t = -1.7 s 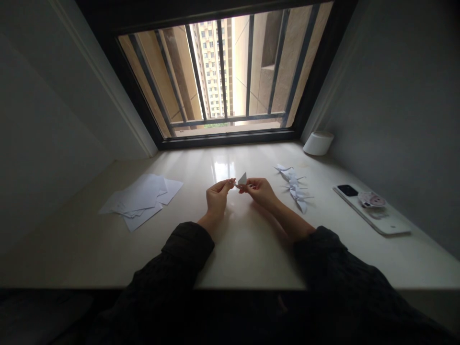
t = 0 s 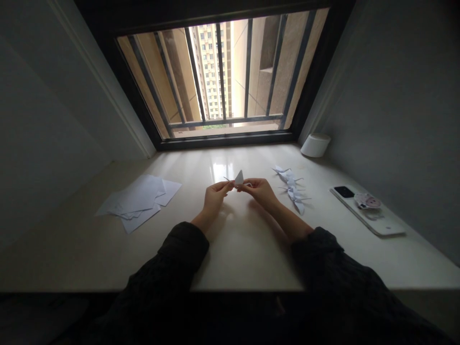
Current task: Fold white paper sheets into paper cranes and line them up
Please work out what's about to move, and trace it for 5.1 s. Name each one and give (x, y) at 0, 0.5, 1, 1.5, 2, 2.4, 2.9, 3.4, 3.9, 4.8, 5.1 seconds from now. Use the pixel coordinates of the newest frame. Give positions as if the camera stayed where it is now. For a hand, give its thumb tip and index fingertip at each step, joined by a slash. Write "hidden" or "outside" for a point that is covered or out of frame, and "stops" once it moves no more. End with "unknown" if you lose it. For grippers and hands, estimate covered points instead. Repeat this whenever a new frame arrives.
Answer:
left hand: (235, 182)/(235, 185) (233, 182)/(234, 185) (232, 182)/(229, 179) (239, 185)/(239, 186) (236, 184)/(238, 189) (236, 183)/(234, 186) (235, 183)/(236, 192) (235, 182)/(236, 192) (234, 181)/(236, 195) (228, 177)/(232, 192) (228, 177)/(231, 191)
right hand: (237, 186)/(237, 188) (243, 179)/(240, 179) (240, 182)/(240, 185) (239, 184)/(241, 188) (240, 182)/(242, 191) (241, 182)/(240, 190) (239, 183)/(241, 193) stops

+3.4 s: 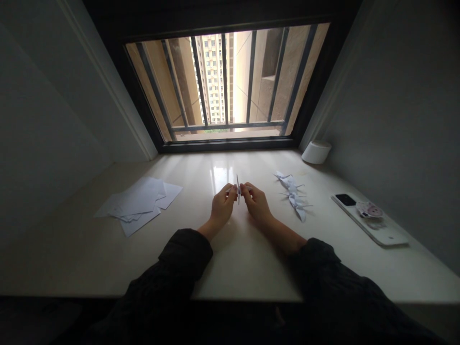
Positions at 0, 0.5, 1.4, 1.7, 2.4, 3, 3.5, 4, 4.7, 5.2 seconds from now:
left hand: (236, 187)/(237, 197) (235, 187)/(236, 200) (229, 182)/(232, 198) (229, 182)/(232, 196) (223, 181)/(232, 188) (238, 195)/(236, 188) (239, 193)/(235, 187) (239, 195)/(240, 187) (244, 197)/(242, 192) (242, 195)/(242, 188)

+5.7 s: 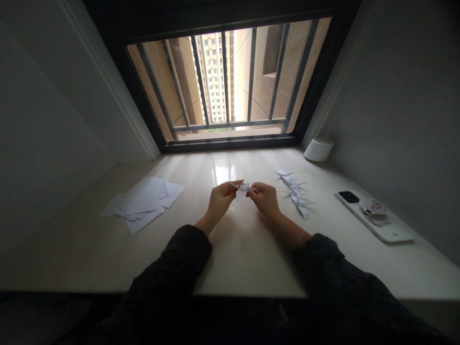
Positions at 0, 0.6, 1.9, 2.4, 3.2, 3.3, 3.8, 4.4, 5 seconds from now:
white paper crane: (243, 190) (237, 187) (237, 188) (238, 189) (236, 187) (237, 187) (238, 188) (276, 166) (281, 174)
left hand: (242, 191)/(242, 181) (233, 187)/(233, 177) (235, 189)/(234, 180) (235, 190)/(235, 181) (237, 188)/(234, 179) (237, 190)/(235, 179) (237, 191)/(236, 182) (240, 191)/(237, 181) (241, 192)/(239, 183)
right hand: (246, 189)/(248, 197) (238, 188)/(236, 199) (236, 194)/(235, 200) (236, 198)/(236, 196) (246, 184)/(246, 180) (246, 185)/(246, 183) (246, 188)/(247, 187) (287, 167)/(288, 167) (292, 173)/(291, 173)

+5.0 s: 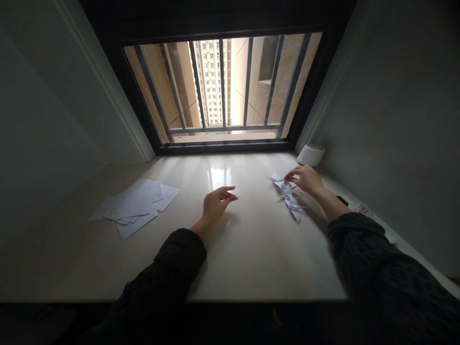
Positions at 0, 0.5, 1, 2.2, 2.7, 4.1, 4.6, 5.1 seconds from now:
white square paper sheet: hidden hidden hidden (124, 222) (214, 179) (230, 178) (230, 182) (228, 183)
left hand: (237, 197)/(235, 188) (237, 197)/(236, 188) (235, 194)/(232, 186) (157, 203)/(149, 202) (202, 178)/(205, 173) (215, 179)/(218, 177) (226, 185)/(221, 180) (224, 185)/(215, 180)
right hand: (286, 178)/(285, 178) (287, 178)/(285, 176) (253, 185)/(250, 186) (230, 214)/(226, 211) (231, 204)/(234, 183) (243, 188)/(241, 186) (243, 188)/(240, 188) (240, 190)/(238, 188)

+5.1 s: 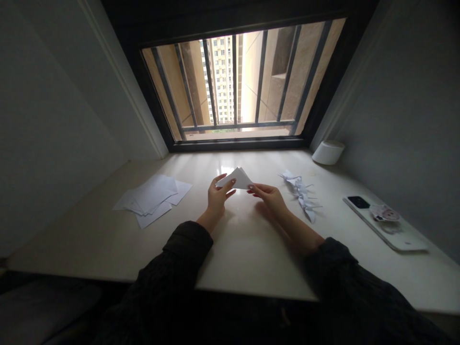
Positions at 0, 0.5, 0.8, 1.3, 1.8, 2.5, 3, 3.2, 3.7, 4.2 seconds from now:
white square paper sheet: (238, 179) (239, 180) (239, 181) (239, 187) (238, 187) (240, 189) (240, 190) (240, 192) stops
left hand: (234, 181)/(226, 176) (237, 183)/(233, 179) (236, 183)/(234, 182) (238, 183)/(238, 185) (235, 181)/(237, 187) (238, 183)/(239, 190) (240, 184)/(241, 189) (242, 185)/(243, 190) stops

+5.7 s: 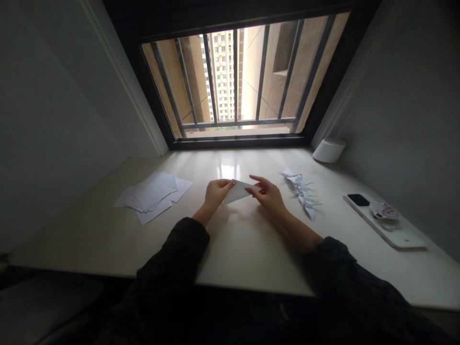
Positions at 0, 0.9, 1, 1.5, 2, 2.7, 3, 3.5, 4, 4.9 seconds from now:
white square paper sheet: (238, 191) (243, 184) (243, 184) (241, 184) (246, 181) (245, 184) (246, 184) (245, 183) (242, 185) (246, 176)
left hand: (237, 181)/(236, 184) (236, 179)/(238, 181) (234, 178)/(237, 181) (233, 179)/(235, 180) (238, 179)/(240, 181) (248, 193)/(247, 198) (248, 193)/(247, 198) (246, 193)/(244, 196) (236, 189)/(231, 193) (242, 185)/(242, 185)
right hand: (247, 189)/(250, 178) (243, 187)/(245, 193) (244, 186)/(246, 194) (244, 187)/(247, 195) (248, 185)/(254, 195) (256, 180)/(259, 188) (262, 175)/(263, 182) (271, 171)/(265, 179) (245, 194)/(247, 182) (246, 188)/(248, 195)

